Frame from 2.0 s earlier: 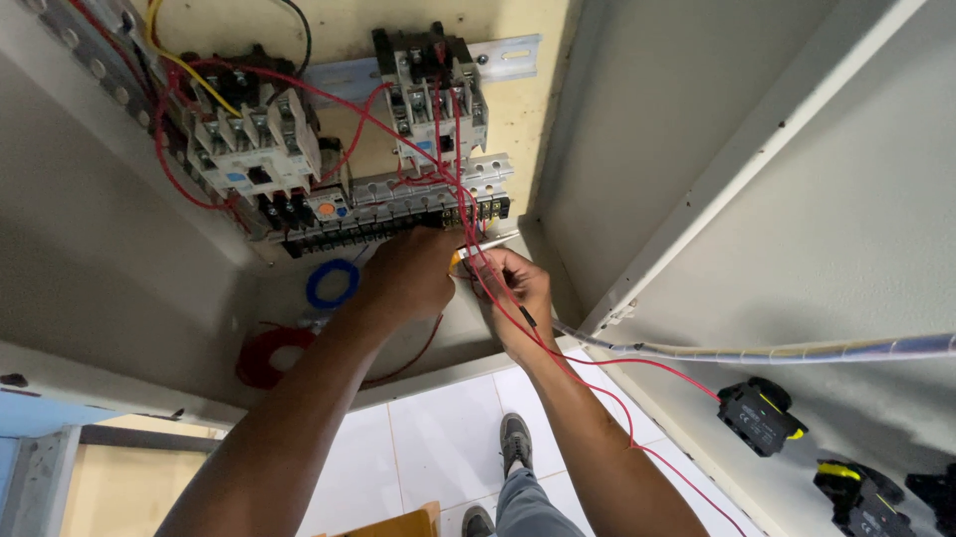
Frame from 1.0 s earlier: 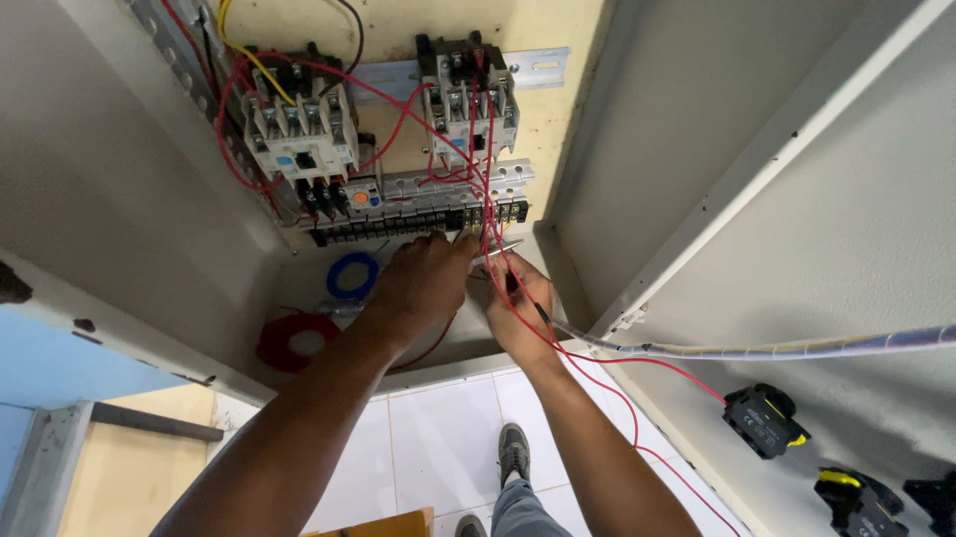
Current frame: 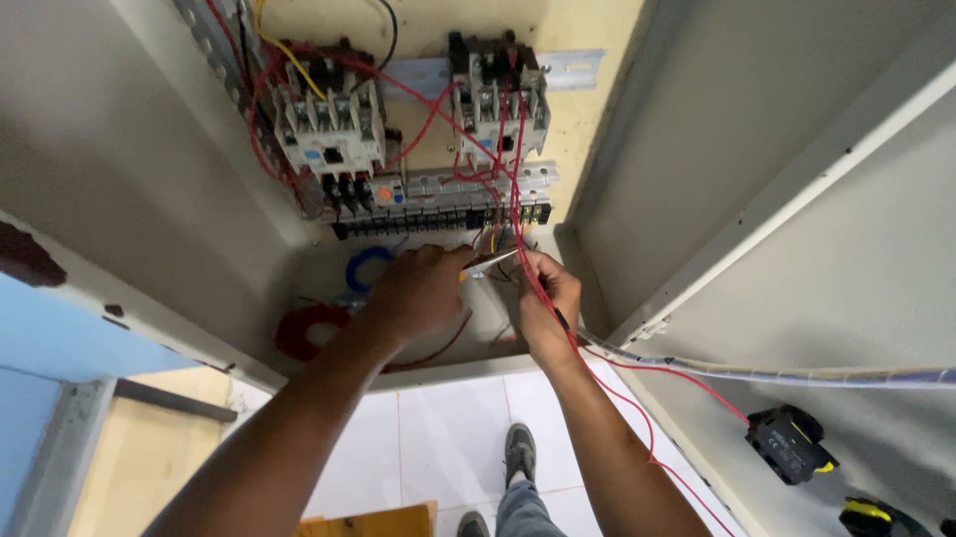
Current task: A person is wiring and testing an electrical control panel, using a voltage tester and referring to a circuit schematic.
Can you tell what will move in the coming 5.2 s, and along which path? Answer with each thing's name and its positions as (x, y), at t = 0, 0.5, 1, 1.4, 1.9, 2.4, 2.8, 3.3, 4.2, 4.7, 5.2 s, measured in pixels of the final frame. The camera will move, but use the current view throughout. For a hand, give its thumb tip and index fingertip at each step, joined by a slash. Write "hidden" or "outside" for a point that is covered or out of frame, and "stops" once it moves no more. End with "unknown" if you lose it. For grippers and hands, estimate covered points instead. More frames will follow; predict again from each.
yellow-handled long-nose pliers: (469, 270) (414, 318) (403, 331) (415, 309) (420, 313) (422, 308) (424, 311) (421, 308) (423, 324) (433, 349) (423, 351)
red wire lead: (520, 246) (467, 240) (473, 235) (465, 231) (459, 233) (467, 229) (471, 230) (471, 229) (467, 226) (465, 234) (467, 240)
left hand: (451, 289)/(471, 261) (394, 336)/(426, 313) (387, 355)/(425, 288) (414, 333)/(408, 283) (416, 325)/(413, 274) (414, 325)/(410, 277) (422, 329)/(416, 290) (414, 315)/(410, 268) (425, 345)/(417, 298) (440, 377)/(437, 310) (429, 378)/(425, 305)
right hand: (521, 259)/(506, 261) (472, 287)/(448, 271) (474, 268)/(444, 269) (454, 260)/(437, 271) (449, 263)/(426, 265) (450, 263)/(432, 268) (457, 259)/(444, 270) (458, 261)/(445, 271) (459, 267)/(439, 268) (457, 270)/(441, 269) (455, 277)/(439, 272)

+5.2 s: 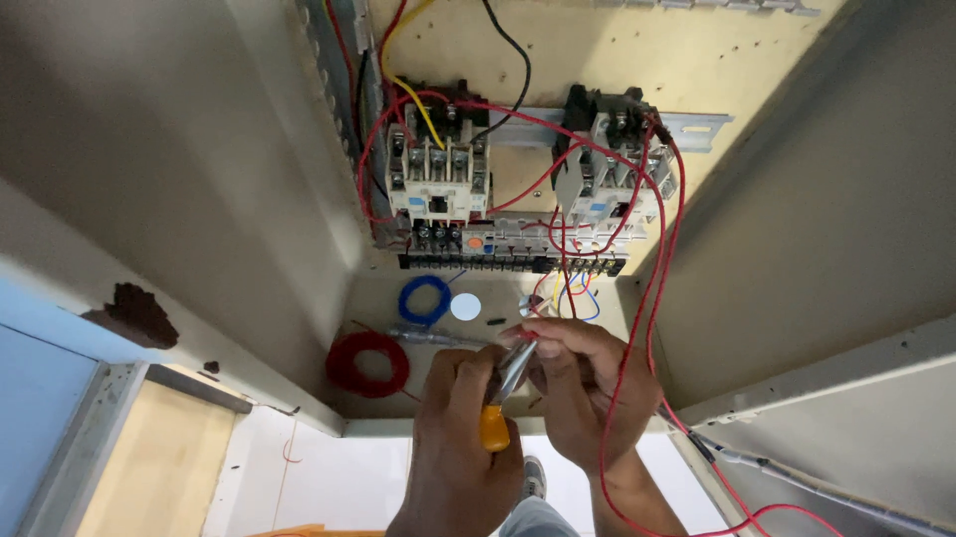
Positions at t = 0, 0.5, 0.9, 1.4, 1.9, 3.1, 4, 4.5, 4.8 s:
yellow-handled long-nose pliers: (496, 403) (494, 396) (511, 452) (487, 425) (459, 407) (469, 406) (441, 396) (458, 397) (462, 386)
red wire lead: (569, 298) (572, 300) (580, 302) (596, 296) (581, 300) (536, 299) (563, 277) (563, 296) (571, 298)
left hand: (498, 432)/(504, 353) (495, 427)/(500, 363) (519, 479)/(543, 448) (485, 465)/(491, 425) (434, 467)/(447, 406) (459, 452)/(461, 396) (433, 451)/(431, 396) (447, 440)/(454, 388) (456, 432)/(459, 378)
right hand: (553, 337)/(533, 327) (550, 339)/(532, 327) (572, 344)/(554, 345) (540, 347)/(522, 332) (545, 348)/(531, 354) (519, 348)/(567, 377) (539, 312)/(592, 330) (536, 327)/(514, 314) (523, 322)/(512, 305)

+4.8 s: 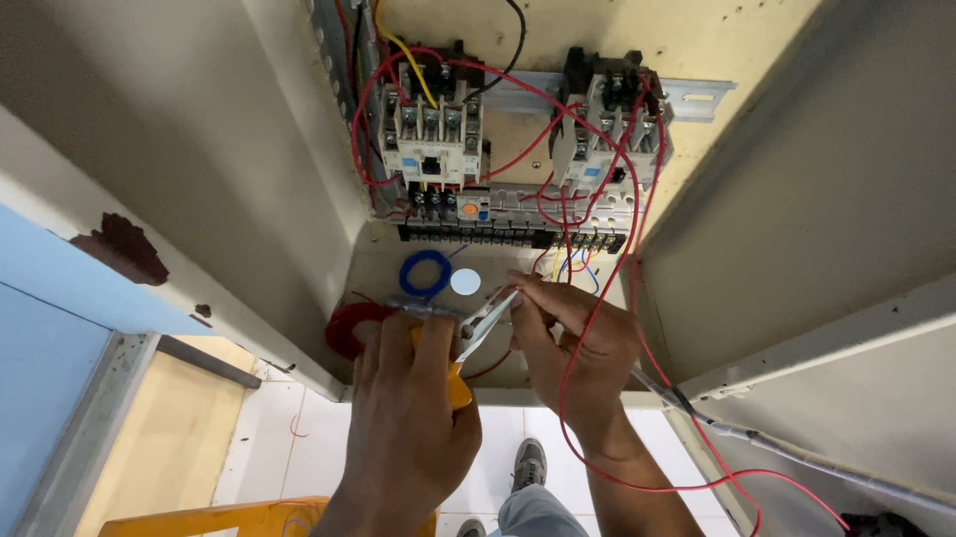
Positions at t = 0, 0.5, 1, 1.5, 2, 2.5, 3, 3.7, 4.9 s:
yellow-handled long-nose pliers: (460, 358) (467, 352) (470, 377) (461, 376) (433, 366) (473, 356) (487, 350) (488, 348) (460, 361)
red wire lead: (568, 268) (564, 270) (542, 253) (552, 258) (552, 253) (548, 257) (552, 259) (558, 260) (543, 276)
left hand: (454, 402)/(457, 350) (459, 395)/(464, 350) (457, 409)/(465, 396) (447, 420)/(453, 377) (430, 408)/(433, 367) (463, 398)/(469, 357) (478, 382)/(481, 346) (487, 383)/(492, 341) (406, 382)/(427, 367)
right hand: (520, 292)/(509, 275) (524, 290)/(516, 274) (514, 309)/(508, 317) (518, 317)/(570, 337) (548, 299)/(528, 286) (557, 286)/(552, 314) (568, 287)/(557, 313) (565, 290)/(548, 308) (491, 339)/(573, 347)

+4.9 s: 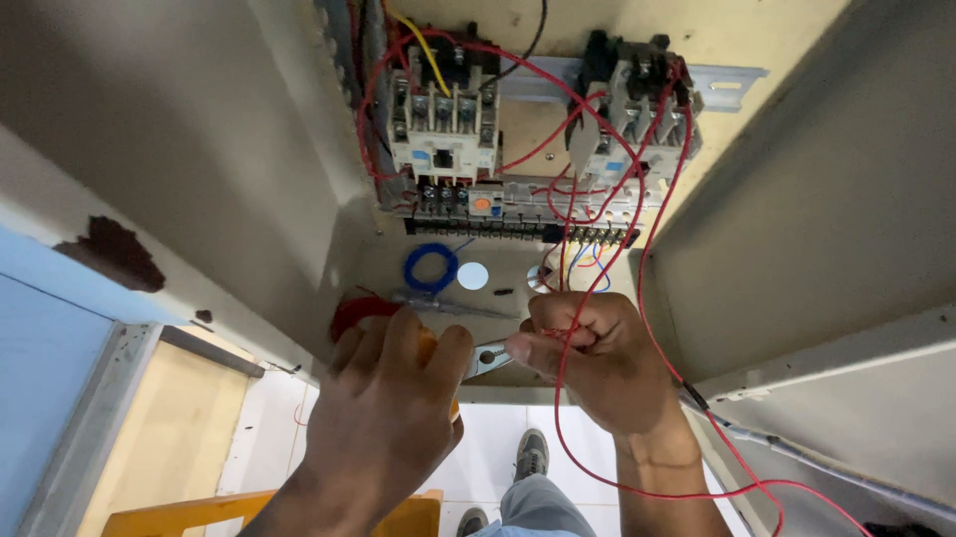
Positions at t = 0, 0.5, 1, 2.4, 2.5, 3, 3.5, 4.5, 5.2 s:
yellow-handled long-nose pliers: (474, 362) (450, 341) (488, 330) hidden hidden hidden hidden hidden hidden
red wire lead: (563, 276) (571, 250) (571, 252) (580, 276) (576, 274) (570, 271) (571, 265) (585, 247) (581, 261)
left hand: (417, 384)/(440, 369) (457, 365)/(441, 337) (506, 344)/(469, 324) (539, 300)/(525, 337) (534, 294)/(523, 332) (535, 304)/(527, 334) (528, 308)/(527, 345) (508, 274)/(509, 309) (509, 269)/(484, 312)
right hand: (507, 342)/(594, 351) (568, 290)/(560, 305) (570, 292)/(571, 306) (560, 325)/(589, 353) (559, 333)/(585, 343) (544, 318)/(563, 356) (563, 348)/(588, 344) (579, 296)/(609, 322) (595, 309)/(592, 321)

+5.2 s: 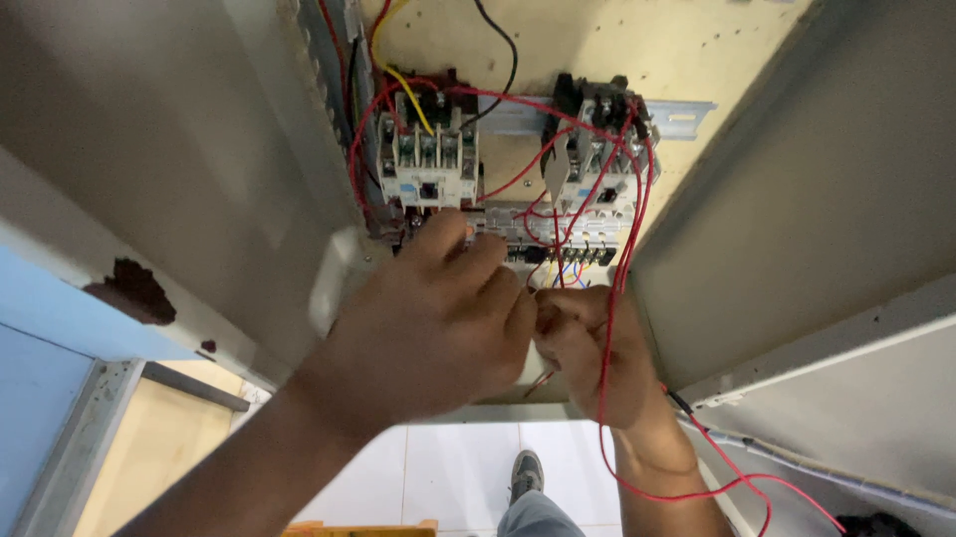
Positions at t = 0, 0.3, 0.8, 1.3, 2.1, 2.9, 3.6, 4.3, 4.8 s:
red wire lead: (560, 276) (564, 263) (555, 273) (532, 268) (521, 282) (547, 306) (602, 245) (589, 243) (588, 240)
left hand: (494, 285)/(473, 325) (457, 343)/(460, 347) (531, 313)/(505, 335) (501, 291)/(472, 317) (488, 305)/(463, 316) (510, 336)/(505, 346) (456, 348)/(453, 346) (455, 348)/(455, 351) (445, 332)/(440, 318)
right hand: (575, 320)/(574, 332) (561, 299)/(586, 328) (545, 327)/(570, 339) (512, 302)/(495, 315) (502, 310)/(483, 320) (538, 315)/(563, 301) (604, 259)/(608, 257) (600, 254)/(598, 256) (600, 257)/(599, 259)

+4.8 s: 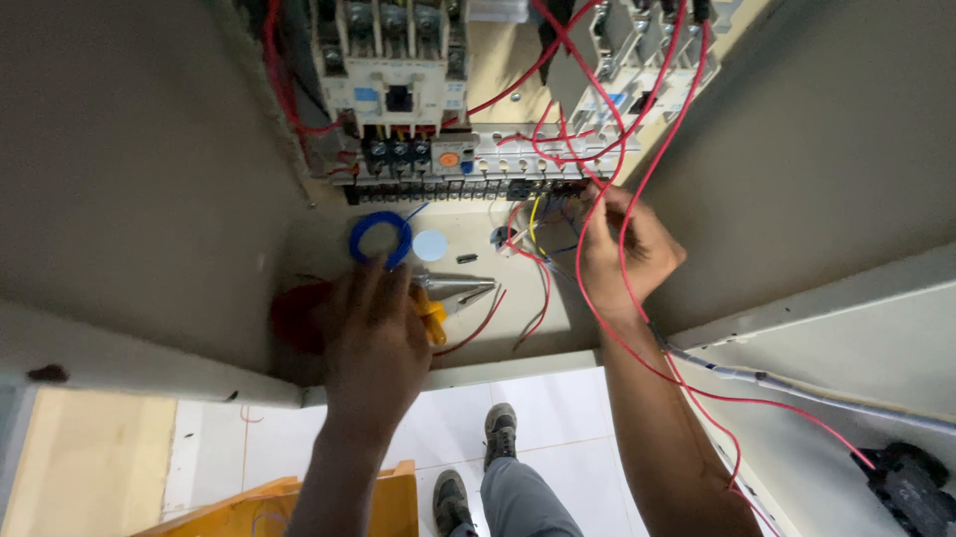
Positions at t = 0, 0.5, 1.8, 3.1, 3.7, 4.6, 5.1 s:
red wire lead: (584, 170) (600, 173) (611, 176) (602, 170) (592, 178) (582, 177) (580, 173)
clear voltage tester screwdriver: (433, 280) (429, 286) (561, 273) (562, 268) (578, 273) stops
left hand: (418, 292)/(410, 276) (419, 294)/(399, 255) (556, 296)/(544, 281) (561, 270)/(563, 275) (577, 261)/(577, 281) (586, 266)/(585, 269) (579, 259)/(588, 261)
right hand: (598, 190)/(598, 193) (610, 200)/(614, 204) (619, 195)/(621, 197) (608, 193)/(612, 192) (599, 197)/(598, 197) (579, 191)/(587, 187) (578, 189)/(587, 182)

